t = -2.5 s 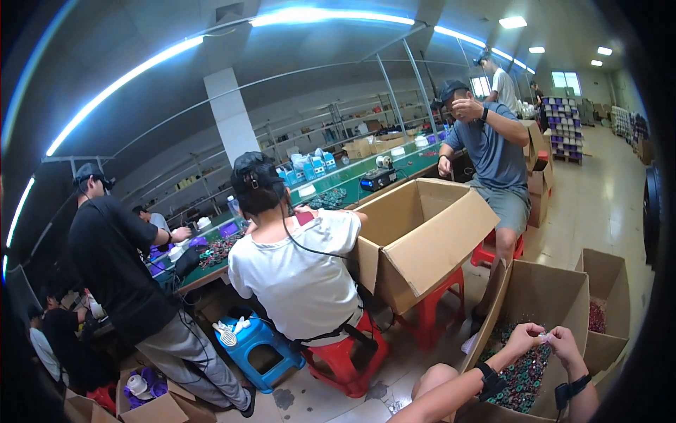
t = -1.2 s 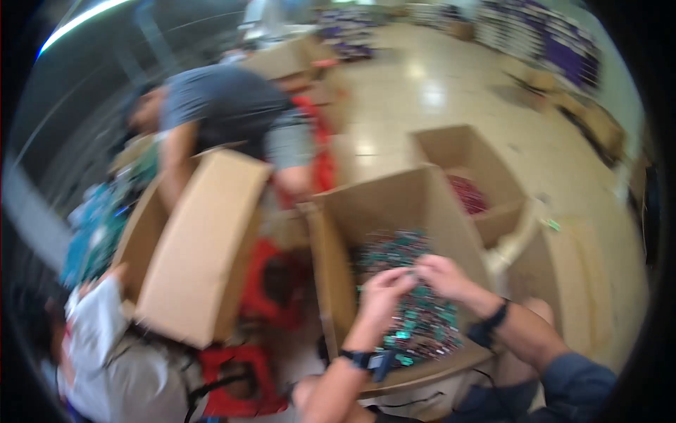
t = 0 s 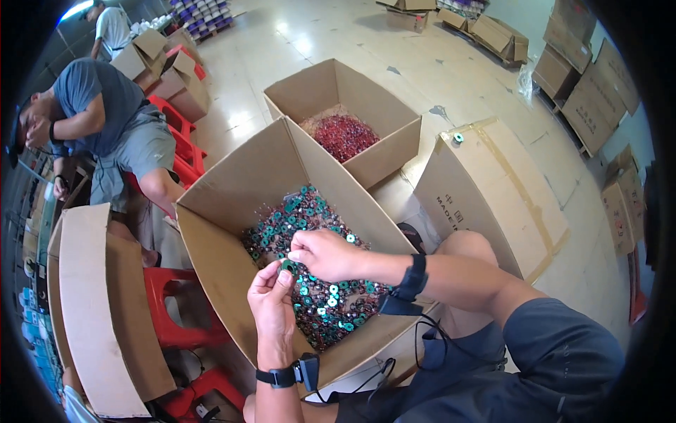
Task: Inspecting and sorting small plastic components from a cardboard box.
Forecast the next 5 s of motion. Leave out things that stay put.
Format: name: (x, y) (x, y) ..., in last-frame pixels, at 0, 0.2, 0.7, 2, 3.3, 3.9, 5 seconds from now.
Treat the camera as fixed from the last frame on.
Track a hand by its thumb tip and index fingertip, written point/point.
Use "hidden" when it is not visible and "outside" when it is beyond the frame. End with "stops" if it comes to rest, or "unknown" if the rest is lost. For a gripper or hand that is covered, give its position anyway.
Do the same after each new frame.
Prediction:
green ring-shaped component: (287, 265) (286, 267) (280, 268) (254, 279) (299, 263) (467, 148) (464, 145)
left hand: (284, 272)/(277, 263) (281, 272)/(273, 262) (280, 274)/(262, 263) (248, 282)/(242, 271) (290, 281)/(295, 272) (286, 284)/(292, 276) (272, 283)/(271, 271)
right hand: (291, 254)/(298, 251) (288, 255)/(296, 253) (288, 263)/(294, 262) (300, 227)/(306, 230) (304, 278)/(290, 259) (463, 150)/(469, 150) (339, 299)/(342, 293)

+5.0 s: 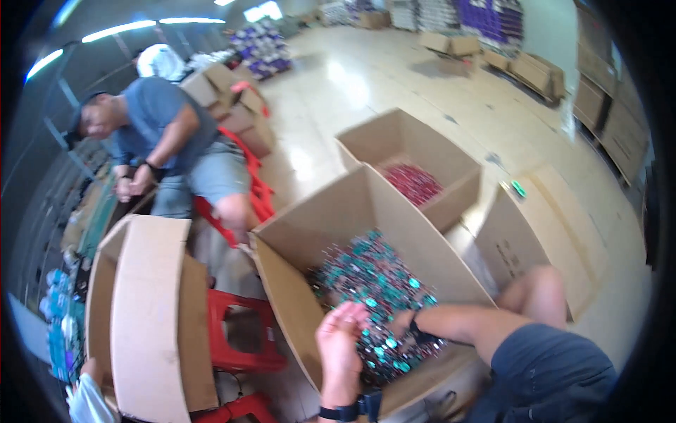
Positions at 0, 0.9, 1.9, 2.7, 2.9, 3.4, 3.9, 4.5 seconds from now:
left hand: (351, 314)/(350, 304) (352, 313)/(354, 304) (383, 321)/(376, 309) (377, 324)/(373, 308) (382, 321)/(378, 307) (383, 322)/(376, 308) (380, 318)/(377, 307) (377, 317)/(377, 302)
right hand: (395, 340)/(397, 334) (375, 337)/(380, 338) (367, 321)/(369, 314) (387, 309)/(387, 314) (387, 308)/(391, 311) (384, 307)/(390, 303) (374, 313)/(376, 311) (365, 305)/(372, 313)

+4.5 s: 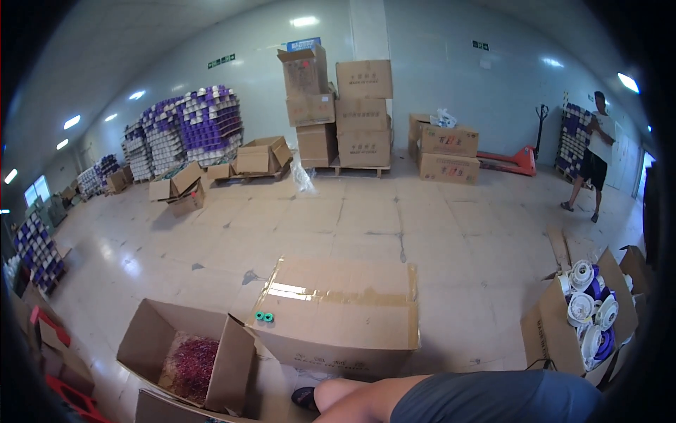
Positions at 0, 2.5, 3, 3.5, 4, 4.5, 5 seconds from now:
green ring-shaped component: hidden hidden (297, 290) (276, 301) (265, 309) stops
right hand: outside outside (295, 297)/(298, 288) (279, 305)/(272, 296) outside outside outside

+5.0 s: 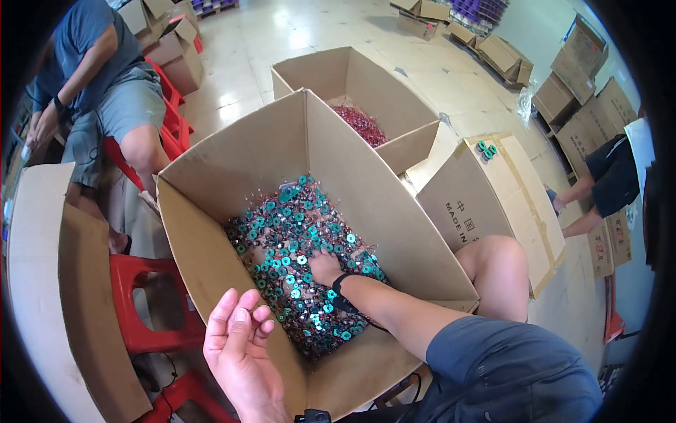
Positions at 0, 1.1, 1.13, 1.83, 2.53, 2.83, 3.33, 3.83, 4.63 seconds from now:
green ring-shaped component: hidden (319, 280) (319, 280) hidden hidden (342, 285) (338, 290) (335, 292) hidden
left hand: (238, 311)/(232, 293) (312, 285)/(318, 277) (312, 285)/(318, 277) (339, 292)/(339, 274) (324, 306)/(324, 289) (335, 287)/(338, 272) (333, 292)/(330, 277) (326, 294)/(328, 278) (326, 284)/(331, 273)
right hand: (316, 271)/(313, 265) (351, 272)/(342, 256) (349, 279)/(338, 263) (337, 277)/(335, 273) (316, 287)/(330, 297) (344, 265)/(349, 283) (345, 277)/(356, 271) (339, 267)/(343, 267) (331, 274)/(340, 269)

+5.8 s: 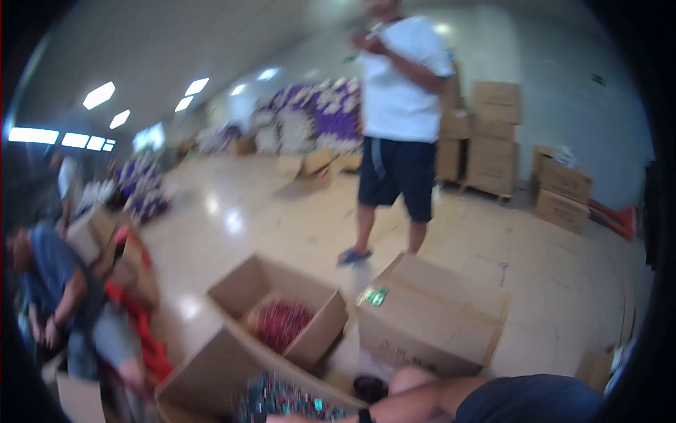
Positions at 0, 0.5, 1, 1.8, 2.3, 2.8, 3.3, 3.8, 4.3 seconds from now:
green ring-shaped component: hidden outside outside (345, 335) (375, 285) stops
right hand: outside outside (265, 313)/(276, 315) (344, 349)/(343, 345) (372, 281)/(376, 277) (371, 283)/(376, 279) (387, 288)/(385, 287) outside outside

